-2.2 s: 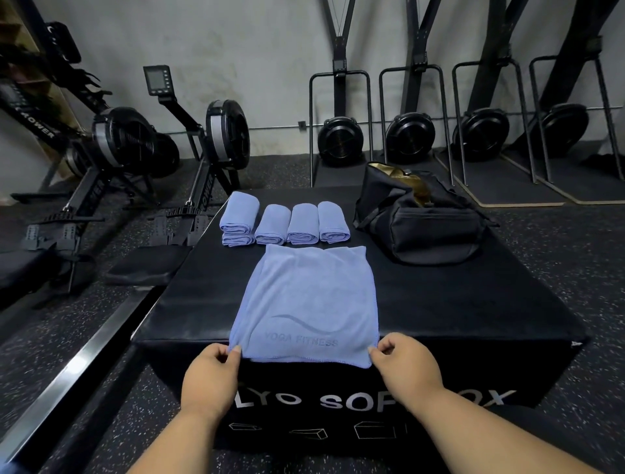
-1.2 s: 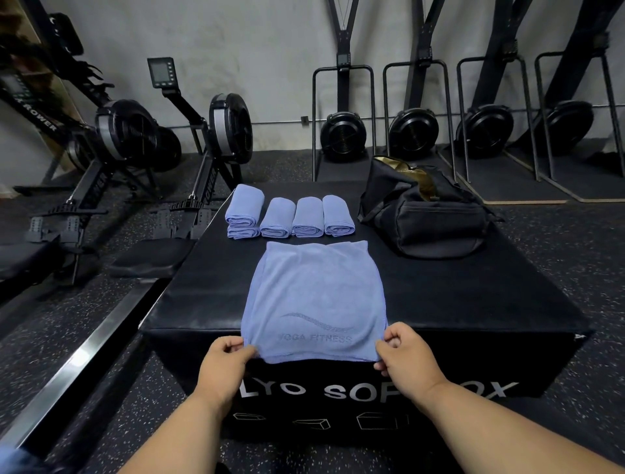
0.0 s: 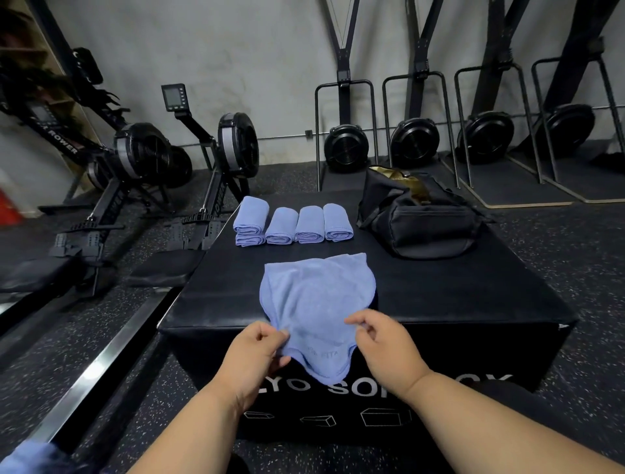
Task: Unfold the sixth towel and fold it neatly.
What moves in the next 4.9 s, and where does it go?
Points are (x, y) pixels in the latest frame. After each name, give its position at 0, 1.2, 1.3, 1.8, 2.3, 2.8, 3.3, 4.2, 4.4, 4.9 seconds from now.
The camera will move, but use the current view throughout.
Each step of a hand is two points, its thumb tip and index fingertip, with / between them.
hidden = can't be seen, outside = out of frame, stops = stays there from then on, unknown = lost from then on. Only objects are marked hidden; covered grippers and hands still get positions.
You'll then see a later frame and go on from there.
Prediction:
left hand: (288, 334)/(278, 341) (315, 345)/(322, 343) (311, 343)/(318, 342) (309, 342)/(314, 340) (307, 341)/(291, 323) (321, 362)/(303, 331) (305, 359)/(298, 335) (295, 359)/(288, 338) (297, 361)/(290, 338) (294, 365)/(283, 337)
right hand: (360, 331)/(345, 322) (316, 355)/(313, 356) (314, 358)/(314, 356) (315, 357)/(316, 357) (330, 356)/(313, 346) (340, 354)/(318, 332) (326, 345)/(318, 334) (302, 356)/(302, 356) (299, 356)/(300, 357) (301, 344)/(293, 348)

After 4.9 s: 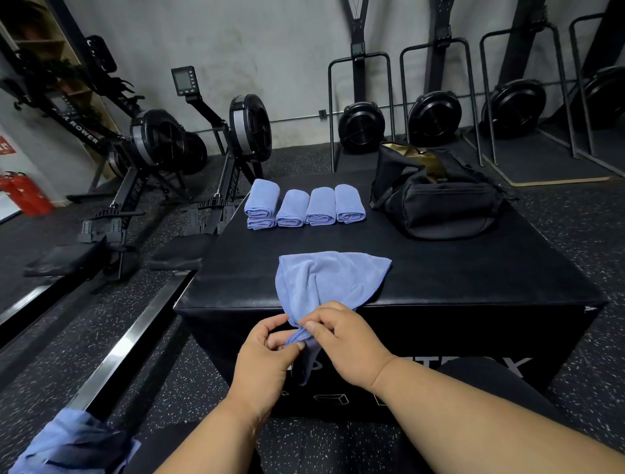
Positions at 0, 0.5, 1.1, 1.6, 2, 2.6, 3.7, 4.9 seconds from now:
light blue towel: (322, 288) (296, 302) (262, 311) (240, 315) (241, 312) (241, 311) (272, 320) (271, 326)
left hand: (302, 344)/(292, 317) (247, 333)/(232, 307) (196, 323)/(188, 305) (177, 331)/(171, 317) (180, 327)/(174, 318) (180, 326)/(174, 317) (214, 307)/(213, 292) (181, 240)/(184, 198)
right hand: (309, 325)/(301, 328) (381, 306)/(364, 292) (345, 264)/(340, 262) (291, 250)/(292, 256) (283, 251)/(284, 255) (302, 279)/(304, 286) (325, 305)/(328, 294) (342, 304)/(351, 308)

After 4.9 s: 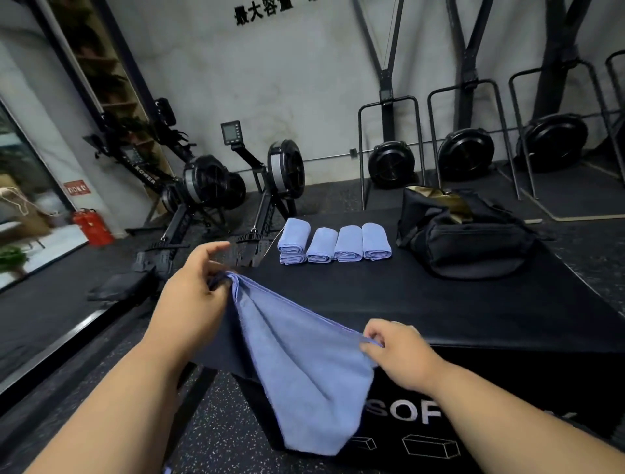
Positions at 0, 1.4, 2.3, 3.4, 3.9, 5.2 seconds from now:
light blue towel: (298, 357) (360, 290) (329, 305) (322, 319) (329, 320) (331, 310)
left hand: (226, 277)/(231, 243) (308, 246)/(311, 226) (276, 273)/(276, 257) (279, 329)/(258, 318) (269, 340)/(279, 323) (284, 365)/(289, 323)
right hand: (365, 340)/(374, 344) (430, 313)/(419, 298) (406, 301)/(406, 312) (382, 300)/(391, 302) (387, 297)/(391, 290) (342, 340)/(335, 307)

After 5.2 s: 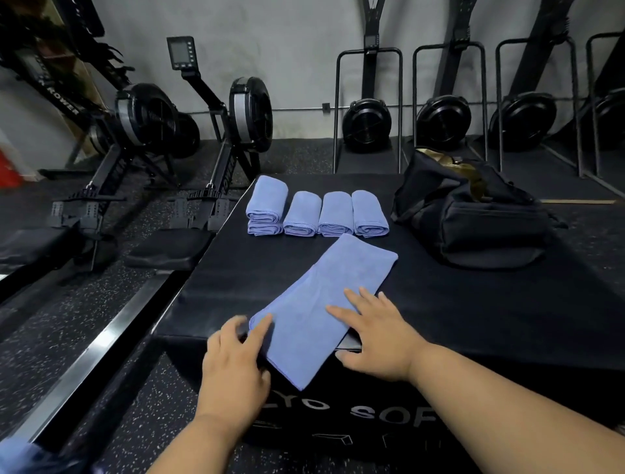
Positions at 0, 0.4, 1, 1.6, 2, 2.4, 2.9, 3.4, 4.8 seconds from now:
light blue towel: (322, 306) (324, 304) (329, 309) (353, 321) (352, 311) (349, 312) (350, 312) (351, 312) (352, 297)
left hand: (257, 378)/(264, 321) (254, 342)/(256, 327) (275, 367)/(281, 352) (317, 373)/(330, 363) (309, 352)/(308, 362) (308, 341)/(293, 368) (308, 336)/(299, 363) (308, 357)/(324, 343) (322, 299)/(324, 298)
right hand: (338, 348)/(327, 301) (330, 354)/(329, 308) (341, 371)/(326, 339) (379, 373)/(374, 355) (385, 363)/(384, 374) (389, 349)/(400, 373) (387, 352)/(407, 373) (407, 362)/(378, 352) (397, 298)/(391, 300)

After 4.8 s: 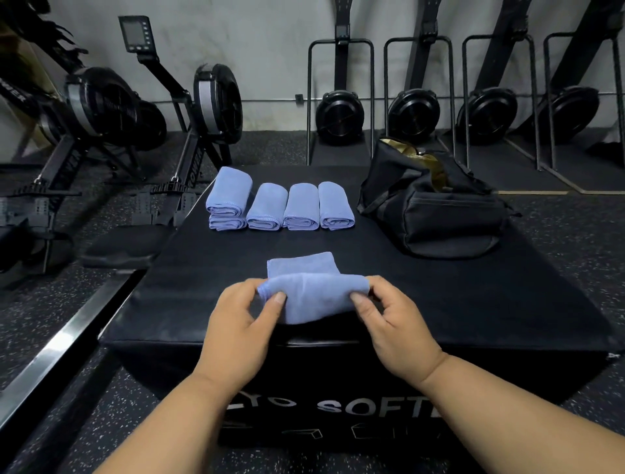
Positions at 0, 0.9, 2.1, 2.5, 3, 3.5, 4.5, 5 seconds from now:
light blue towel: (309, 291) (320, 287) (325, 288) (326, 288) (325, 297) (316, 305) (310, 306) (305, 299)
left hand: (277, 295)/(280, 294) (288, 320)/(292, 319) (292, 298)/(286, 288) (304, 327)/(308, 298) (293, 333)/(310, 314) (283, 294)/(266, 319) (281, 307)/(284, 306) (275, 279)/(263, 285)
right hand: (354, 291)/(349, 293) (358, 316)/(350, 311) (357, 303)/(371, 316) (350, 337)/(344, 303) (358, 327)/(347, 311) (351, 286)/(365, 315) (333, 309)/(339, 304) (323, 274)/(341, 286)

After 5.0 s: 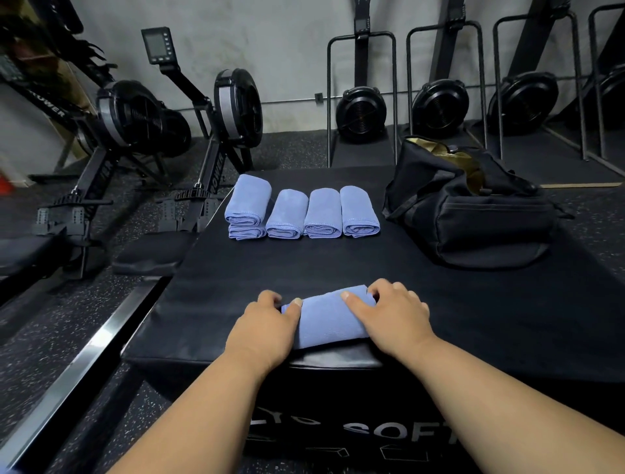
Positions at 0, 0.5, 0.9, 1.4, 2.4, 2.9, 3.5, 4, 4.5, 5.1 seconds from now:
light blue towel: (328, 317) (331, 322) (334, 322) (335, 325) (309, 307) (320, 316) (276, 282) (241, 248) stops
left hand: (295, 296)/(283, 300) (309, 303)/(295, 328) (307, 308)/(291, 337) (309, 315)/(302, 340) (302, 311)/(307, 313) (310, 323)/(318, 314) (267, 289)/(267, 295) (232, 254)/(236, 257) (212, 277)/(216, 271) (238, 254)/(232, 273)
right hand: (346, 290)/(367, 302) (362, 295)/(380, 321) (355, 303)/(359, 292) (358, 299)/(368, 305) (339, 274)/(337, 265) (329, 284)/(333, 270) (338, 267)/(346, 248) (322, 295)/(319, 281) (315, 300)/(312, 286) (310, 306)/(309, 291)

